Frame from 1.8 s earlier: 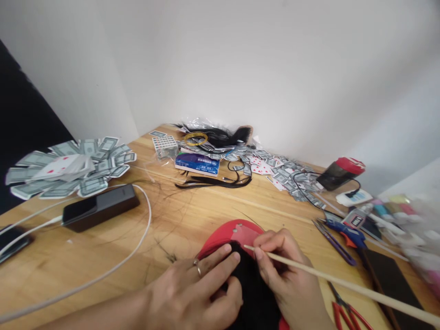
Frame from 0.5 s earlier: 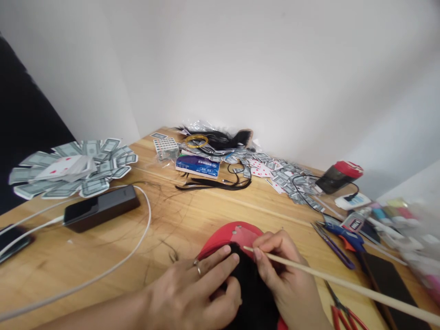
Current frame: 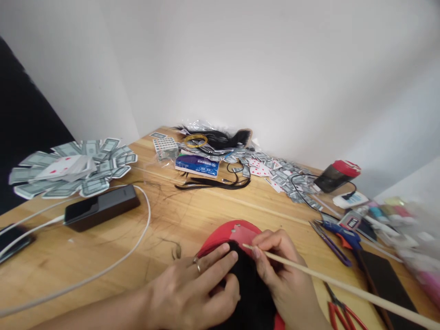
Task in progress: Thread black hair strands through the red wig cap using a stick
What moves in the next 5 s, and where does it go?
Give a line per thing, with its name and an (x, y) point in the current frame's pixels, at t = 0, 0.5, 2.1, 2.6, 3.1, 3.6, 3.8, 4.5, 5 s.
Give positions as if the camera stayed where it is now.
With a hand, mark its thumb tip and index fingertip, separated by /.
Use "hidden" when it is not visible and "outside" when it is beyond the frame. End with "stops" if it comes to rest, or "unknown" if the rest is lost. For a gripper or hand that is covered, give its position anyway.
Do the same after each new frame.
long wooden stick: (342, 286) (331, 280) hidden hidden (294, 255) (328, 249) (340, 248) (330, 242) (322, 235)
small bundle of black hair strands: (176, 252) (183, 249) hidden (182, 248) (180, 249) (214, 245) (230, 243) (242, 241) (246, 244)

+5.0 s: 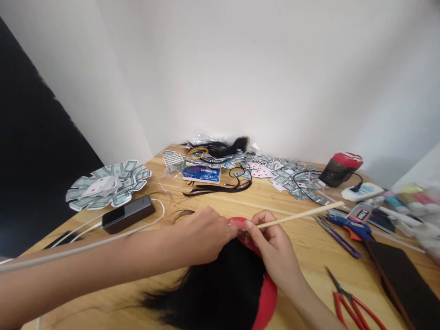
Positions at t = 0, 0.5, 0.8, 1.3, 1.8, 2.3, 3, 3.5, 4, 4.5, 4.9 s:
long wooden stick: (294, 217) (290, 217) (290, 217) (299, 219) (294, 215) (290, 215) (290, 218) (307, 237) (308, 238) (305, 260) (311, 241)
small bundle of black hair strands: (239, 234) (220, 234) (217, 233) (236, 229) (241, 231) (226, 232) (218, 224) stops
left hand: (218, 236)/(231, 231) (204, 241)/(201, 254) (208, 230)/(203, 246) (229, 227)/(230, 236) (219, 234)/(227, 235) (208, 240)/(205, 251) (221, 216)/(221, 234) stops
right hand: (245, 218)/(252, 230) (245, 218)/(251, 230) (244, 218)/(251, 229) (244, 219)/(252, 230) (245, 217)/(252, 228) (245, 215)/(252, 228) (244, 218)/(252, 230) (244, 227)/(249, 238) (245, 228)/(250, 240) (244, 233)/(248, 241) (246, 230)/(252, 240)

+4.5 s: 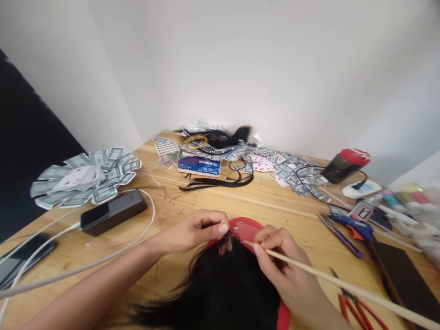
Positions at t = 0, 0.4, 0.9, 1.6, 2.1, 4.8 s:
long wooden stick: (341, 285) (345, 260) (348, 266) (306, 301) (308, 307) outside
red wig form with black hair: (236, 280) (236, 280) (236, 280) (236, 280) (236, 280) (242, 306)
small bundle of black hair strands: (227, 236) (226, 236) (224, 237) (222, 211) (229, 226) hidden
left hand: (236, 229)/(228, 248) (234, 227)/(227, 246) (234, 230)/(222, 247) (221, 207)/(220, 223) (221, 222)/(216, 240) outside
right hand: (256, 242)/(263, 254) (259, 238)/(266, 251) (255, 236)/(260, 250) (254, 257)/(248, 265) (252, 254)/(253, 263) (250, 328)/(216, 327)

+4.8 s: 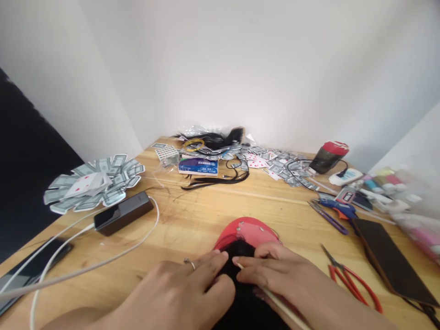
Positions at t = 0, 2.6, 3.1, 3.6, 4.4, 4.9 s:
long wooden stick: (280, 306) (308, 238) (313, 240) (314, 229) (312, 205) (297, 203)
red wig form with black hair: (245, 275) (252, 268) stops
small bundle of black hair strands: hidden hidden hidden (183, 256) (241, 229) (248, 239)
right hand: (252, 282)/(225, 283) (255, 226)/(270, 247) (254, 228)/(269, 251) (254, 224)/(269, 245) (249, 224)/(258, 243) (255, 227)/(259, 232)

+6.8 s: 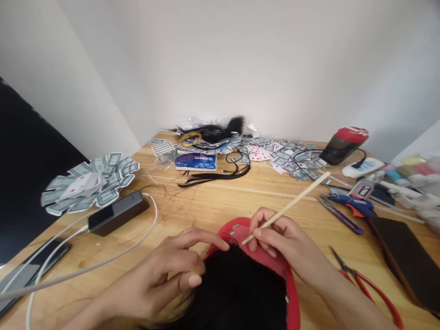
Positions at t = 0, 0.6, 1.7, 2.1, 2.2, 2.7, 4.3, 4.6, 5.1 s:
long wooden stick: (287, 207) (313, 220) (317, 223) (307, 219) (305, 217) (291, 207) hidden (274, 286) outside
red wig form with black hair: (244, 280) (244, 280) (244, 280) (244, 280) (244, 280) (244, 280) (244, 280) (230, 289) (237, 285)
small bundle of black hair strands: (184, 233) (202, 248) (195, 234) (195, 235) (195, 234) (198, 240) (183, 206) (187, 207) (189, 207)
left hand: (203, 272)/(193, 294) (203, 240)/(208, 262) (196, 225)/(188, 240) (196, 223)/(188, 240) (196, 223)/(190, 240) (198, 228)/(200, 246) (187, 202)/(183, 216) (190, 204)/(187, 217) (193, 207)/(192, 200)
right hand: (249, 228)/(253, 235) (251, 238)/(253, 245) (248, 239)/(250, 248) (247, 238)/(251, 246) (248, 236)/(252, 245) (248, 225)/(255, 248) unknown

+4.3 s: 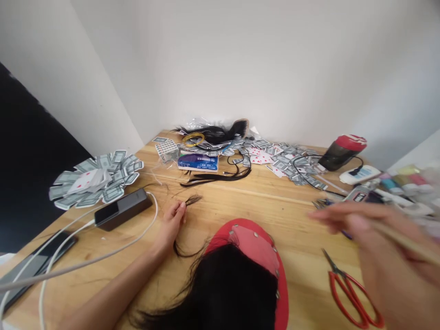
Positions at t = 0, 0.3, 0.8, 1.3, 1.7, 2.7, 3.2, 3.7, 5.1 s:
long wooden stick: hidden (270, 283) (209, 326) (205, 318) (188, 286) (310, 230) (350, 196) (370, 206) (310, 225)
red wig form with black hair: (237, 280) (228, 286) (236, 280) (236, 268) (238, 267) (243, 240) stops
small bundle of black hair strands: (186, 205) (189, 206) (191, 206) (194, 207) (194, 208) (258, 175) (238, 161) (193, 176) (250, 186)
left hand: (190, 202)/(186, 215) (193, 204)/(189, 216) (195, 207)/(194, 199) (197, 209)/(196, 202) (195, 207)/(196, 210) (254, 178)/(263, 185) (229, 153)/(224, 172) (187, 139)/(185, 149) (246, 180)/(245, 197)

